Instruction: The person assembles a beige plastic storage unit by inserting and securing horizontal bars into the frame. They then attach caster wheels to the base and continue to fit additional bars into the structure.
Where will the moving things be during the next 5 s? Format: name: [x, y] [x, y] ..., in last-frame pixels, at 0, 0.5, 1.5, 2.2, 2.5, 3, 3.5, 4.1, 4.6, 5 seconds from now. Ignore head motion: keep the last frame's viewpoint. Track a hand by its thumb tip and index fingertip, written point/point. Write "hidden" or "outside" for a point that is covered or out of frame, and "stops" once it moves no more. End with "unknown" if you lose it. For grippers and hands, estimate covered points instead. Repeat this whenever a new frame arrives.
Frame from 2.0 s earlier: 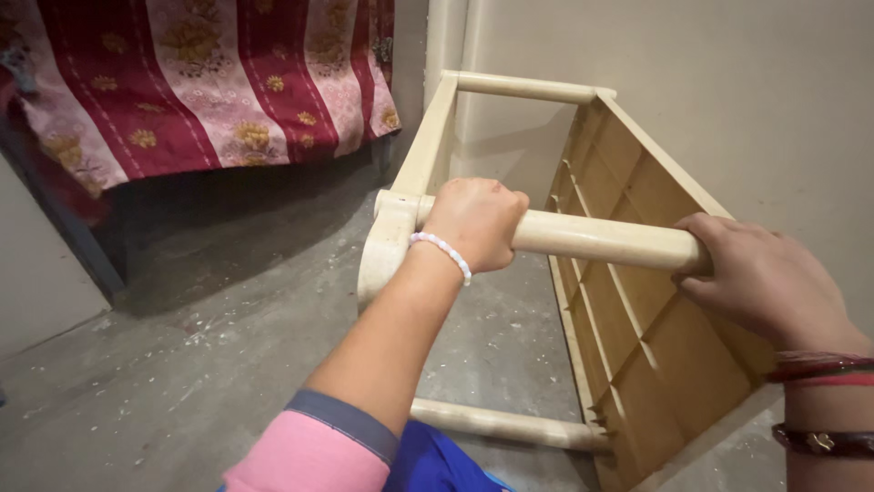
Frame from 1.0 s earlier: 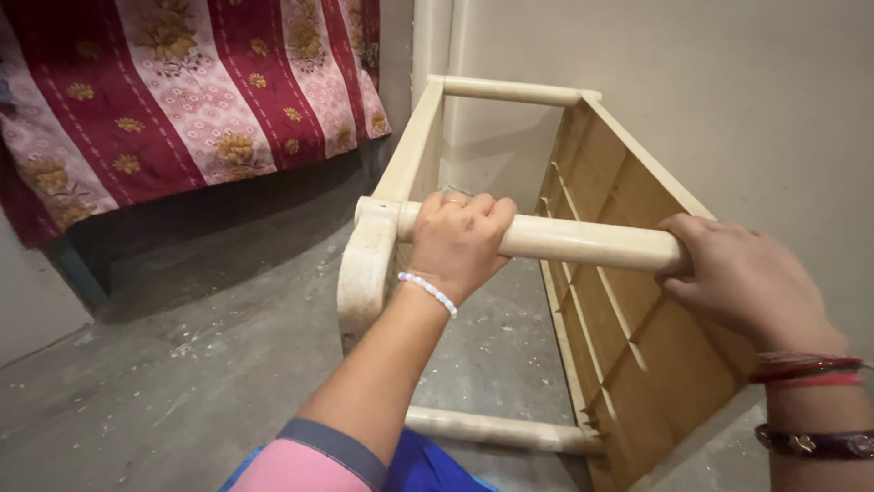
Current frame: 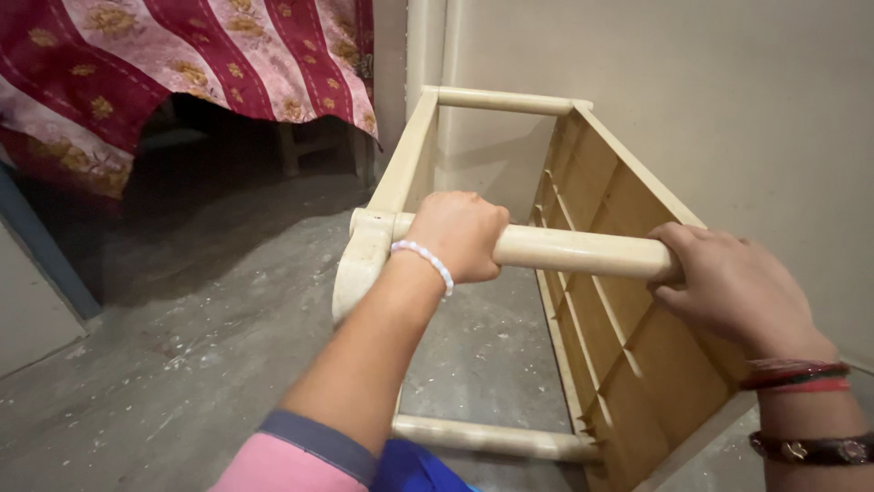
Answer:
left hand: [482, 260]/[487, 242] [496, 236]/[494, 224] [486, 257]/[487, 238] [499, 242]/[499, 221] [495, 252]/[494, 232] [493, 257]/[495, 233] [489, 258]/[497, 238] [483, 256]/[490, 239] [494, 255]/[489, 237] [482, 257]/[488, 240]

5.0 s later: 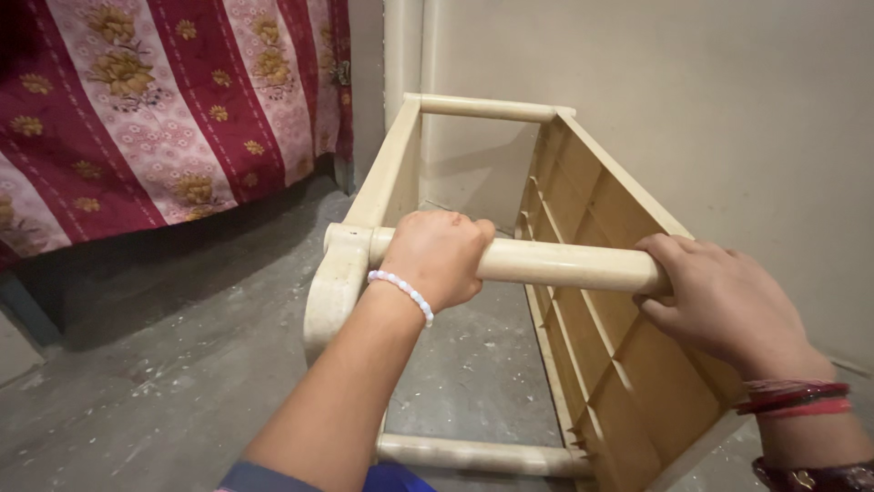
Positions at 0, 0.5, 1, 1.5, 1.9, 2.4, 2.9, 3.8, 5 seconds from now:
beige plastic bar: [519, 261] [516, 266] [522, 263] [521, 263] [519, 265] [549, 262] [546, 260] [537, 257] [549, 259]
left hand: [463, 271]/[468, 254] [460, 284]/[467, 264] [473, 265]/[476, 252] [461, 271]/[470, 255] [468, 297]/[471, 261] [362, 203]/[379, 196] [363, 211]/[383, 205] stops
right hand: [651, 300]/[645, 252] [646, 306]/[644, 255] [649, 306]/[651, 252] [645, 305]/[646, 253] [646, 307]/[644, 257] [517, 308]/[511, 245] [425, 274]/[418, 249] [411, 250]/[403, 227] [417, 272]/[422, 245]

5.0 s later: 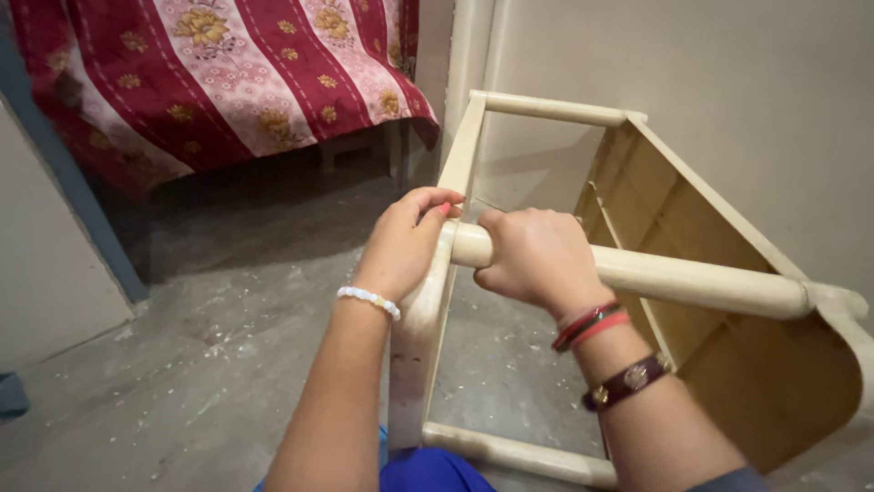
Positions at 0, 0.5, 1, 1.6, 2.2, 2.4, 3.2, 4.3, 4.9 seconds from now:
right hand: [487, 270]/[494, 244] [503, 249]/[501, 239] [507, 257]/[496, 244] [493, 262]/[488, 231] [504, 254]/[501, 238] [509, 256]/[501, 241] [501, 265]/[498, 232] [486, 250]/[483, 240] [483, 259]/[487, 238]

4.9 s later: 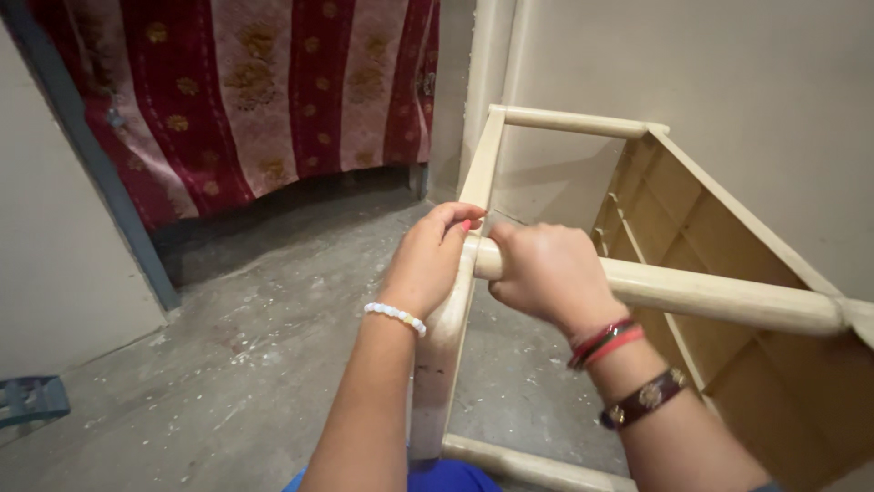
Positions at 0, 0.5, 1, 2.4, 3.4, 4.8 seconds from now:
left hand: [462, 224]/[476, 213] [463, 222]/[478, 213] [463, 225]/[480, 217] [485, 246]/[492, 217] [550, 284]/[556, 269] [441, 228]/[442, 228]
right hand: [504, 277]/[507, 257] [518, 261]/[505, 249] [523, 281]/[500, 257] [517, 293]/[504, 240] [579, 301]/[584, 276] [496, 258]/[491, 246]

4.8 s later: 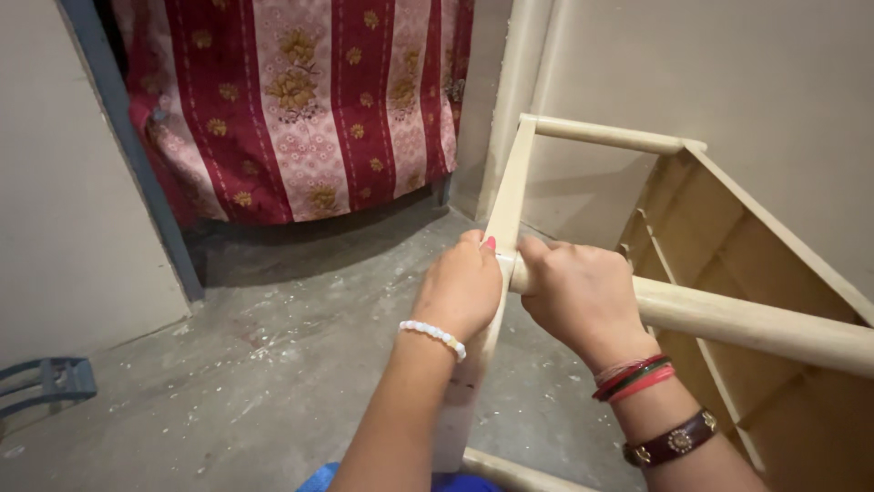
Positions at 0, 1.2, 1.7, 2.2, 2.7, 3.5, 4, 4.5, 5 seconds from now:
left hand: [484, 242]/[482, 241] [499, 251]/[476, 236] [504, 250]/[478, 233] [511, 249]/[480, 232] [486, 252]/[471, 229] [488, 260]/[472, 232] [501, 260]/[474, 227] [482, 307]/[471, 238] [494, 306]/[480, 231]
right hand: [539, 276]/[535, 263] [533, 295]/[526, 249] [589, 300]/[586, 267] [585, 314]/[587, 262] [529, 303]/[526, 244] [541, 309]/[519, 279] [533, 290]/[538, 263] [534, 286]/[532, 273] [544, 309]/[530, 282]

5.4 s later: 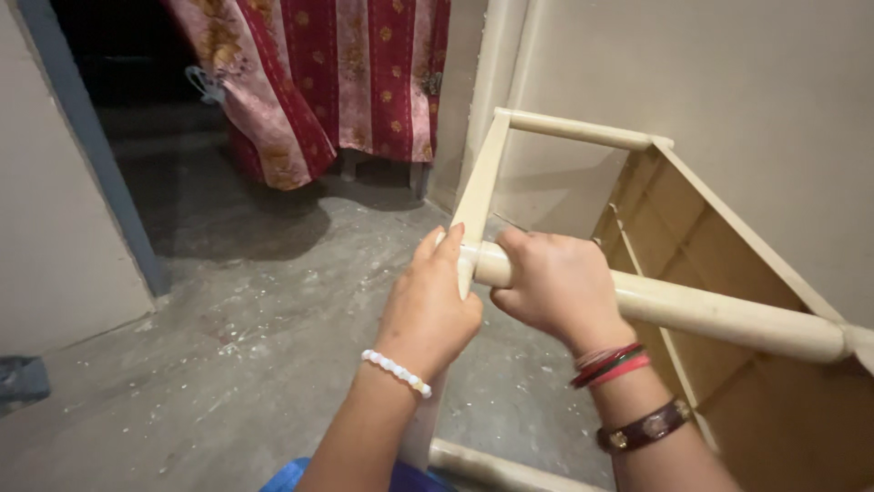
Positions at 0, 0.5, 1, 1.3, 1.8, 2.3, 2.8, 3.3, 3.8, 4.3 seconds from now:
left hand: [460, 295]/[452, 226] [461, 291]/[455, 223] [459, 295]/[453, 222] [461, 293]/[456, 224] [462, 293]/[457, 225] [460, 292]/[431, 207] [458, 289]/[431, 202] [460, 289]/[437, 205] [456, 286]/[441, 206] [459, 289]/[441, 212]
right hand: [503, 286]/[508, 258] [520, 297]/[505, 242] [496, 270]/[501, 257] [503, 271]/[497, 256] [504, 299]/[495, 274] [500, 273]/[486, 232] [509, 276]/[496, 260] [508, 297]/[496, 268] [517, 262]/[512, 256] [520, 277]/[508, 262]

